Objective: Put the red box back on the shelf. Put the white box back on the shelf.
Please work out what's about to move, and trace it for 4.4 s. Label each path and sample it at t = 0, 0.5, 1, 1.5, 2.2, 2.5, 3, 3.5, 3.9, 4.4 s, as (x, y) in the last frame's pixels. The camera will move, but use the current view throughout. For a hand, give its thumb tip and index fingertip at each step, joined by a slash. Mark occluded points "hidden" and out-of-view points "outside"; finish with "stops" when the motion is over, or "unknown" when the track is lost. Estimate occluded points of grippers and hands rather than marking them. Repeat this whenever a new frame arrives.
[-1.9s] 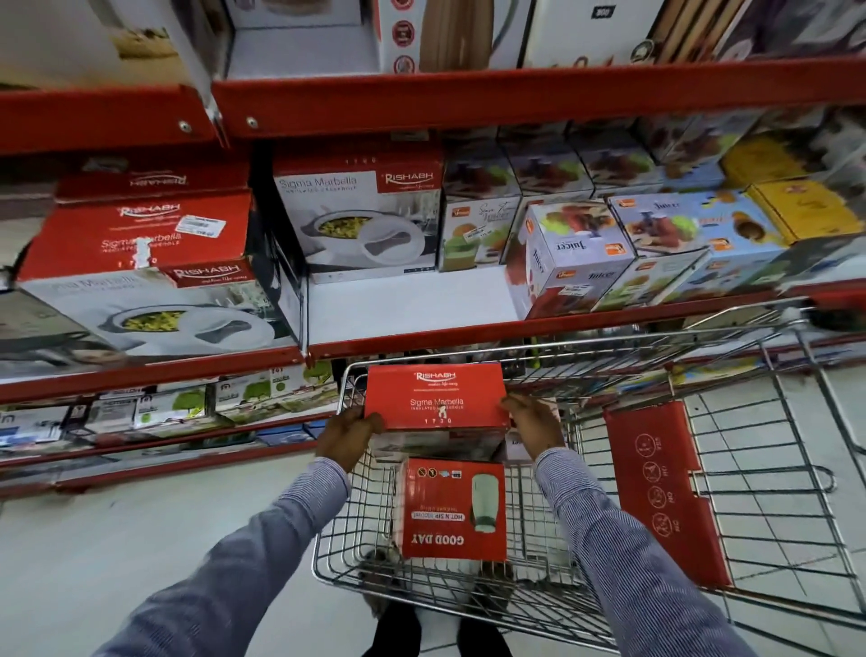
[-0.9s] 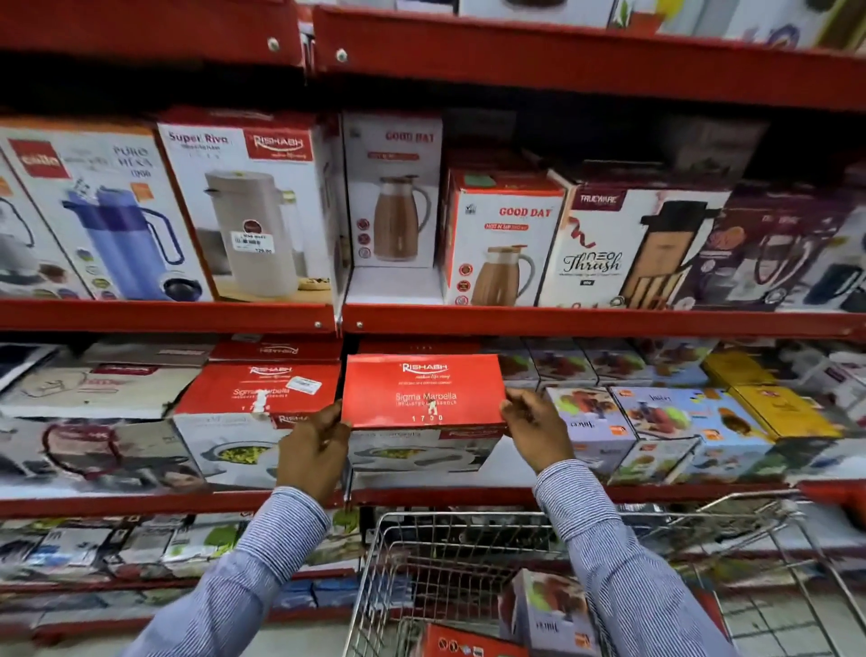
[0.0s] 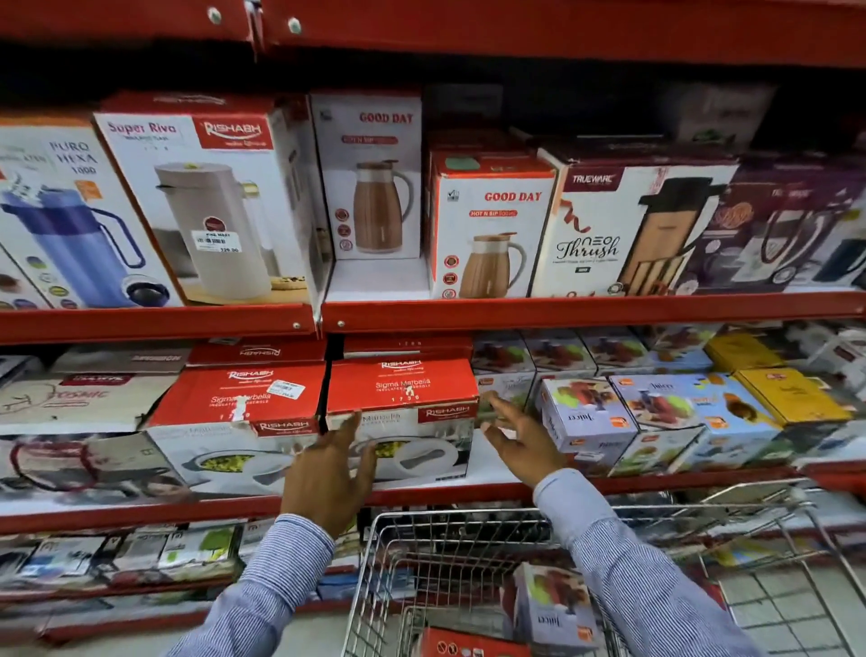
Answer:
small white juicer box: (552, 610) (552, 610) (562, 599) (578, 578) (539, 478) (528, 459) (524, 429) (514, 428) (514, 423) (516, 410)
orange-topped Good Day flask box: (474, 645) (474, 645) (474, 645) (474, 645) (474, 645) (474, 645) (474, 645) (474, 645) (474, 645) outside
left hand: (374, 446)/(357, 410) (517, 595)/(499, 531) (577, 614)/(560, 608) (583, 546)/(566, 569) (525, 494)/(512, 457) (514, 490)/(501, 444) (506, 457)/(496, 413) (510, 453)/(497, 420) (525, 476)/(508, 431) outside
right hand: (483, 428)/(485, 397) (585, 601)/(581, 555) (599, 622)/(594, 617) (615, 577)/(603, 576) (598, 481)/(588, 458) (585, 467)/(574, 442) (581, 430)/(567, 405) (562, 427)/(557, 406) (571, 479)/(560, 437) outside

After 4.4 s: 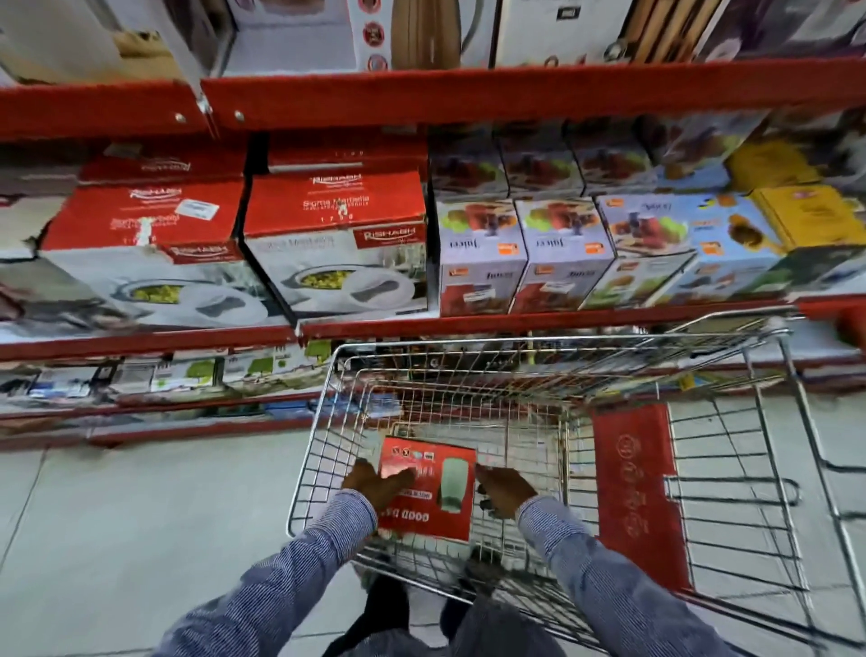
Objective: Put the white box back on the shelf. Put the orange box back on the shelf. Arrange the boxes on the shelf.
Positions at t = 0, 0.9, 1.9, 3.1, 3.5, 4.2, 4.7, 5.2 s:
orange-topped Good Day flask box: (425, 489) (369, 311) outside outside outside outside stops
left hand: (424, 473)/(377, 474) (277, 251)/(286, 233) outside outside outside (197, 155)/(187, 129) (269, 267)/(259, 259) (279, 273)/(252, 253)
right hand: (467, 464)/(475, 502) (501, 227)/(487, 202) outside outside outside (389, 55)/(390, 17) (412, 237)/(393, 209) (424, 256)/(416, 224)

